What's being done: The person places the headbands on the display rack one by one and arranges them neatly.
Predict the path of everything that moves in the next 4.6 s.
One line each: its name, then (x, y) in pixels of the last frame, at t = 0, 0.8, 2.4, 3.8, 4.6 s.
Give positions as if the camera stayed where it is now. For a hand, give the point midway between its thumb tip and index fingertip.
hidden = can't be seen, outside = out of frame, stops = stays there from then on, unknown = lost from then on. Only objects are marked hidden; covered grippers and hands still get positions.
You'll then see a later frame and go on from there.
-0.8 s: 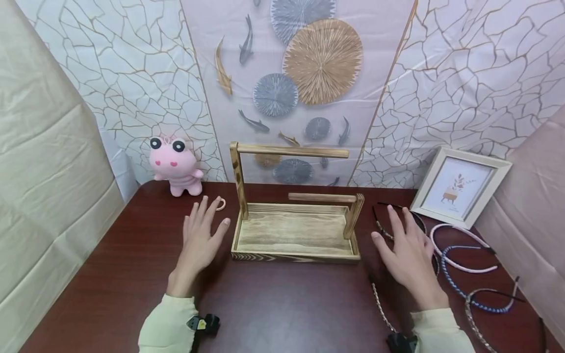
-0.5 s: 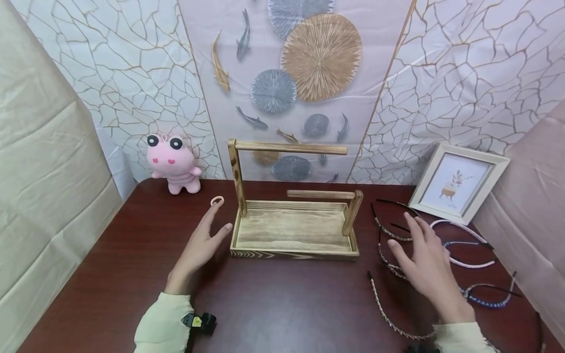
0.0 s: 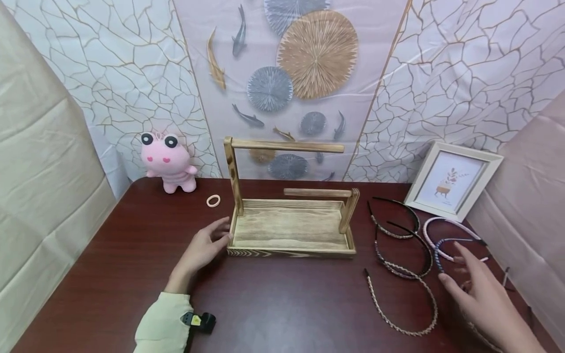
black rhinestone toothed headband: (477, 332) (477, 332) (506, 261) (406, 166) (347, 139)
right hand: (449, 256) (476, 319) (519, 276) (420, 175) (356, 150)

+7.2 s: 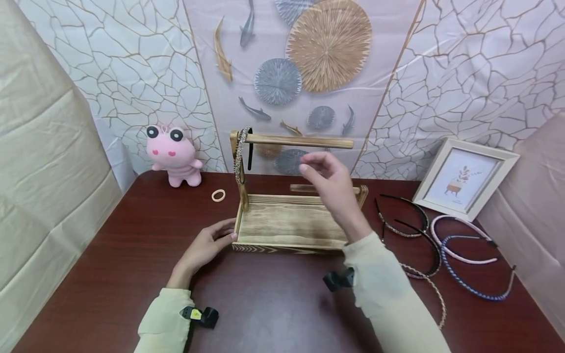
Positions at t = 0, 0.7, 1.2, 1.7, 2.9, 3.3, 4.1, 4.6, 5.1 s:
blue patterned headband: (459, 281) (459, 281) (459, 281) (460, 281) (477, 250) (482, 220) (434, 164) (403, 141) (369, 127)
right hand: (307, 164) (425, 227) (477, 274) (481, 296) (506, 272) (504, 252) (436, 207) (405, 183) (374, 168)

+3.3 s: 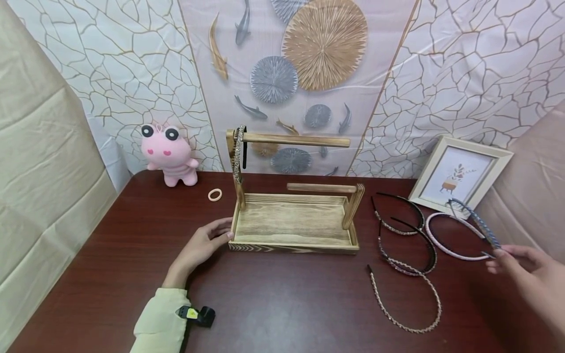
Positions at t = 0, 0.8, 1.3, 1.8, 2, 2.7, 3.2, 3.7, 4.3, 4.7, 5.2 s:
blue patterned headband: (477, 218) (430, 162) (399, 139) (366, 125) (348, 123) (283, 128) (257, 134) (259, 139) (260, 143) stops
right hand: (498, 249) (432, 205) (401, 182) (370, 166) (353, 162) (287, 162) (262, 166) (261, 167) (267, 168) (302, 169) (389, 210)

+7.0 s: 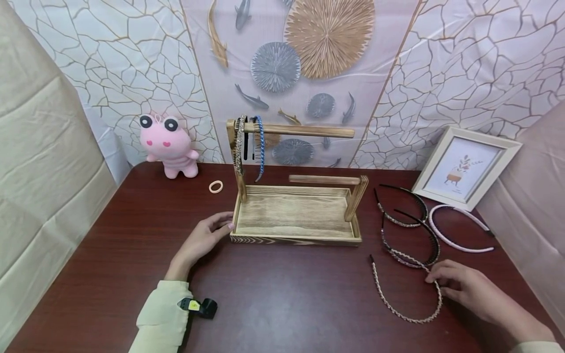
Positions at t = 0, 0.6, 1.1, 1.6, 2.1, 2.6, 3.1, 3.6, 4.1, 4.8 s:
thin gold braided headband: (424, 321) (417, 309) (412, 276) (406, 234) (408, 192) (404, 161) (410, 139) (376, 118) (329, 117) (277, 130)
right hand: (438, 284) (432, 276) (438, 254) (441, 236) (445, 227) (431, 204) (410, 174) (371, 153) (326, 150) (280, 159)

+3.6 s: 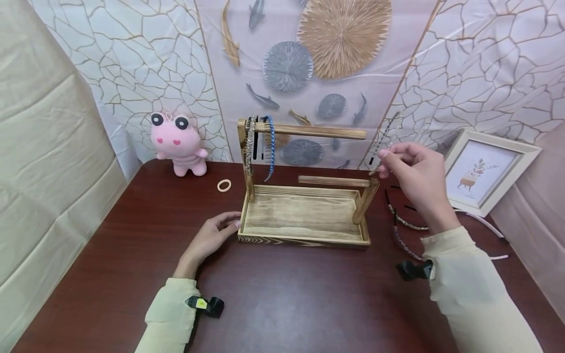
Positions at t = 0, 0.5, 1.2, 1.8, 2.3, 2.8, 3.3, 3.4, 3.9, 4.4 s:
thin gold braided headband: (391, 120) (341, 118) (288, 130) (286, 133) (285, 137) stops
pale pink headband: (481, 221) (481, 221) (481, 221) (481, 221) (481, 221) (481, 221) (481, 221) (481, 221) (481, 221) (449, 232)
right hand: (384, 155) (337, 152) (290, 159) (286, 159) (296, 156) (355, 156) (439, 184) (448, 194) (469, 237) (466, 248)

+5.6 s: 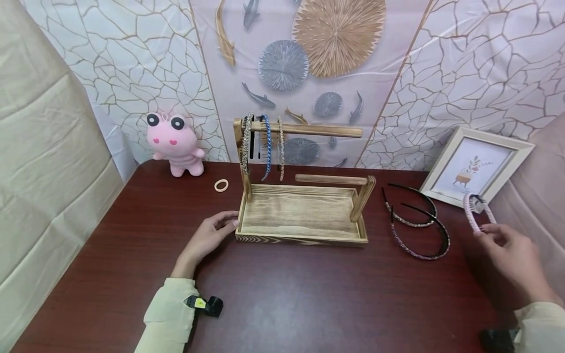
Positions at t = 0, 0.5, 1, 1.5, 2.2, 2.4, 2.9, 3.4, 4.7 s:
pale pink headband: (468, 204) (471, 185) (450, 164) (422, 147) (384, 129) (382, 127) (344, 126) (309, 129) (298, 130)
right hand: (481, 231) (475, 215) (448, 199) (420, 188) (384, 170) (376, 167) (347, 163) (318, 162) (304, 159)

